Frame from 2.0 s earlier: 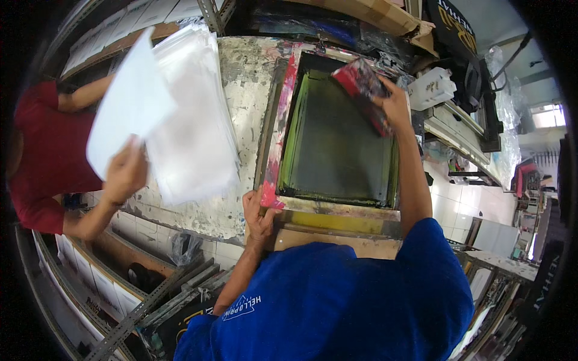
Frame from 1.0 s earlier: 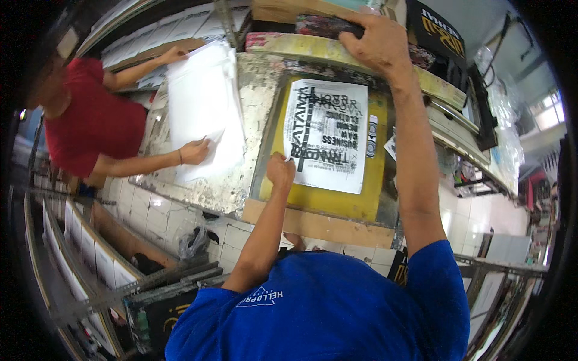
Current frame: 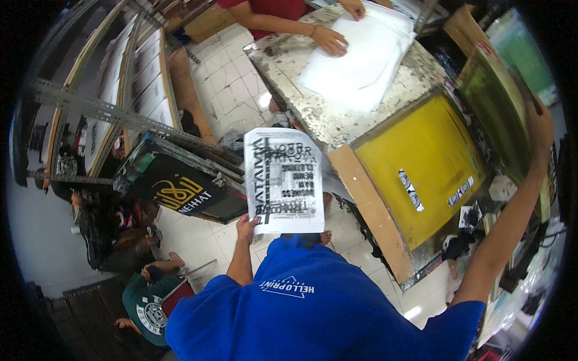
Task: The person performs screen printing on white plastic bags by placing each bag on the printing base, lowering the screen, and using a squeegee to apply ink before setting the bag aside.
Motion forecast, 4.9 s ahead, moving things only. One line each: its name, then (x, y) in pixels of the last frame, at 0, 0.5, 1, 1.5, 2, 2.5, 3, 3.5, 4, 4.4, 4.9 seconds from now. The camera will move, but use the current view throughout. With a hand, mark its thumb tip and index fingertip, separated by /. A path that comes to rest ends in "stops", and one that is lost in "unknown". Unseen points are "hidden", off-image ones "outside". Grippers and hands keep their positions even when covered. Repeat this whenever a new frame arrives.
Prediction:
wooden screen printing frame: (501, 113) (507, 117) (508, 119) (512, 106) (518, 108) (524, 126) (519, 128) (512, 119) (447, 152) (442, 155) (439, 154)
red ink-stained squeegee: (526, 95) (534, 107) (533, 113) (535, 97) hidden hidden hidden hidden (426, 181) (434, 170) (471, 135)
test sheet with overlapping black prints: (284, 180) (320, 171) hidden hidden hidden hidden hidden hidden hidden hidden hidden
white plastic bag: (357, 59) (357, 59) (357, 59) (358, 58) (418, 120) (441, 160) (440, 162) (454, 158) hidden hidden hidden
left hand: (258, 219)/(256, 212) (287, 152)/(268, 140) (471, 256)/(510, 238) (362, 91)/(360, 78) (411, 160)/(421, 152) (420, 200)/(434, 195) (419, 199)/(435, 192) (439, 153)/(443, 117) (376, 163)/(382, 133) (369, 162)/(377, 139) (370, 166)/(376, 139)
right hand: (528, 99)/(533, 91) (532, 105)/(534, 96) (532, 113)/(534, 102) (537, 101)/(538, 93) (536, 86)/(538, 85) (538, 85)/(539, 85) (534, 88)/(536, 86) (530, 113)/(529, 103) (422, 178)/(433, 161) (428, 175)/(440, 153) (469, 135)/(475, 119)

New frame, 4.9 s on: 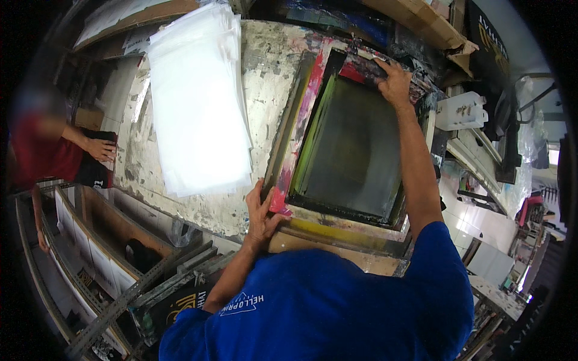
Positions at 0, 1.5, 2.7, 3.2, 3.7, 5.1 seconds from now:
wooden screen printing frame: (354, 143) (463, 108) (436, 70) hidden hidden (461, 107)
white plastic bag: hidden (366, 156) (175, 132) (133, 200) (133, 200) hidden
white plastic bag: hidden hidden hidden (198, 119) (280, 156) (357, 149)
left hand: (289, 215)/(274, 187) (332, 85)/(326, 71) (121, 152)/(122, 151) (236, 137)/(228, 131) (295, 168)/(286, 142) (365, 178)/(376, 150)
right hand: (378, 80)/(376, 57) (519, 101)/(495, 53) (510, 62)/(505, 25) unknown

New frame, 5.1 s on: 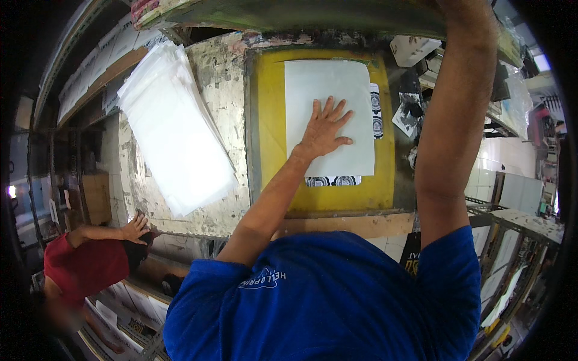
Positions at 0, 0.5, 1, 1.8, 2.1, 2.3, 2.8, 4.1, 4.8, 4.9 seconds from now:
wooden screen printing frame: (334, 14) (311, 100) (326, 108) (322, 110) (323, 111) (324, 109) (329, 102) outside outside outside
red ink-stained squeegee: hidden (331, 83) (335, 168) (328, 46) (328, 35) (337, 34) (350, 140) hidden outside outside
white plastic bag: (329, 117) (315, 169) hidden hidden hidden hidden hidden (253, 113) (146, 188) (146, 188)
left hand: (349, 143)/(349, 112) (258, 175)/(210, 124) (282, 195)/(262, 172) (285, 201)/(262, 179) (284, 203)/(261, 179) (282, 201)/(260, 180) (252, 177)/(224, 155) (182, 117)/(182, 119) (207, 157)/(191, 150) (211, 157)/(203, 153)
right hand: outside (355, 101)/(330, 50) (333, 173)/(319, 148) (326, 45)/(315, 27) (323, 36)/(312, 20) (338, 39)/(332, 17) (358, 151)/(328, 111) outside outside outside

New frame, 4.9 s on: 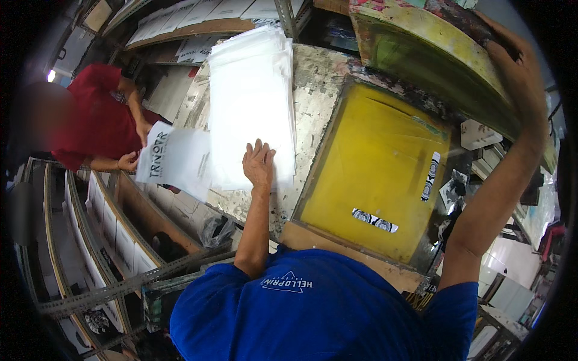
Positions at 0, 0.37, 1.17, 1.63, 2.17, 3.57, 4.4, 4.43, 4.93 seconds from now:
wooden screen printing frame: (443, 61) (443, 63) (469, 91) (463, 93) (428, 134) (389, 155) (409, 156) (413, 155) (462, 93)
red ink-stained squeegee: (470, 23) (476, 31) hidden hidden (449, 121) (415, 98) (419, 195) (423, 192) hidden
white plastic bag: (253, 116) (293, 132) (394, 163) (392, 166) (406, 189) hidden hidden hidden (393, 166)
left hand: (272, 151)/(267, 144) (312, 162)/(306, 147) (389, 195)/(404, 172) (391, 199)/(404, 177) (364, 171)/(325, 109) (322, 219)/(313, 192) (323, 191)/(307, 167) (322, 184)/(305, 161) (370, 98)/(364, 85)
right hand: (497, 46)/(496, 30) (490, 45)/(483, 24) (496, 49)/(480, 23) (492, 49)/(475, 28) (455, 139)/(462, 102) (411, 99)/(407, 79) (421, 202)/(415, 161) (425, 203)/(418, 161) (490, 75)/(477, 37)

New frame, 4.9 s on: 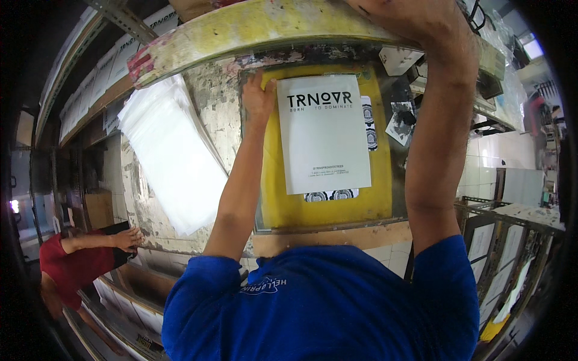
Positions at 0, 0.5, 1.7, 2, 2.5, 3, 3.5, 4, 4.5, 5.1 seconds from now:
wooden screen printing frame: (307, 32) (310, 19) (307, 21) (301, 31) (309, 24) (323, 28) (323, 37) (318, 125) stops
red ink-stained squeegee: hidden hidden outside outside hidden hidden hidden (341, 165) (333, 165) (322, 69)
white plastic bag: (325, 134) (322, 129) (158, 194) (158, 194) (158, 194) (158, 194) (158, 194) hidden hidden hidden
white plastic bag: hidden hidden (176, 156) (211, 161) (298, 121) (312, 127) (326, 134) hidden hidden hidden
left hand: (273, 81)/(262, 71) (264, 85)/(262, 88) (232, 179)/(226, 179) (255, 177)/(247, 164) (331, 157)/(327, 129) unknown
right hand: outside outside outside outside outside outside outside (344, 173)/(321, 141) (333, 173)/(318, 148) (320, 75)/(305, 51)

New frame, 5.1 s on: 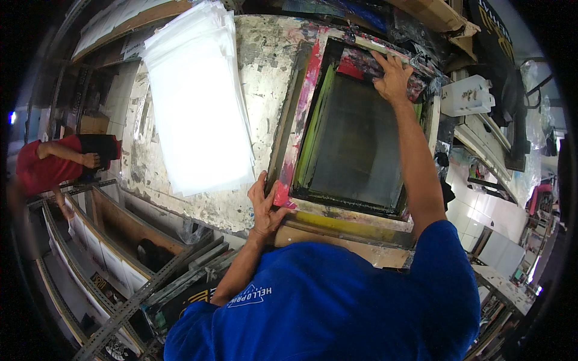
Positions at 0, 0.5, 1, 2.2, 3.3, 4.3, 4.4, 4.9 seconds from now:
wooden screen printing frame: (359, 131) (358, 131) (374, 144) (443, 57) (424, 36) (464, 66) (474, 71) (480, 84)
red ink-stained squeegee: (381, 74) (383, 56) (387, 171) hidden outside hidden hidden hidden
white plastic bag: hidden hidden hidden (413, 163) (83, 308) stops
white plastic bag: hidden hidden hidden (249, 120) (183, 139) (344, 133) (361, 129) (377, 146)
left hand: (294, 208)/(278, 180) (294, 210)/(279, 182) (292, 202)/(271, 178) (319, 68)/(316, 68) (242, 154)/(235, 151) (349, 160)/(352, 132) (361, 163)/(368, 136) (370, 185)/(382, 160)
right hand: (377, 79)/(372, 49) (383, 55)/(379, 36) (390, 178)/(390, 139) unknown

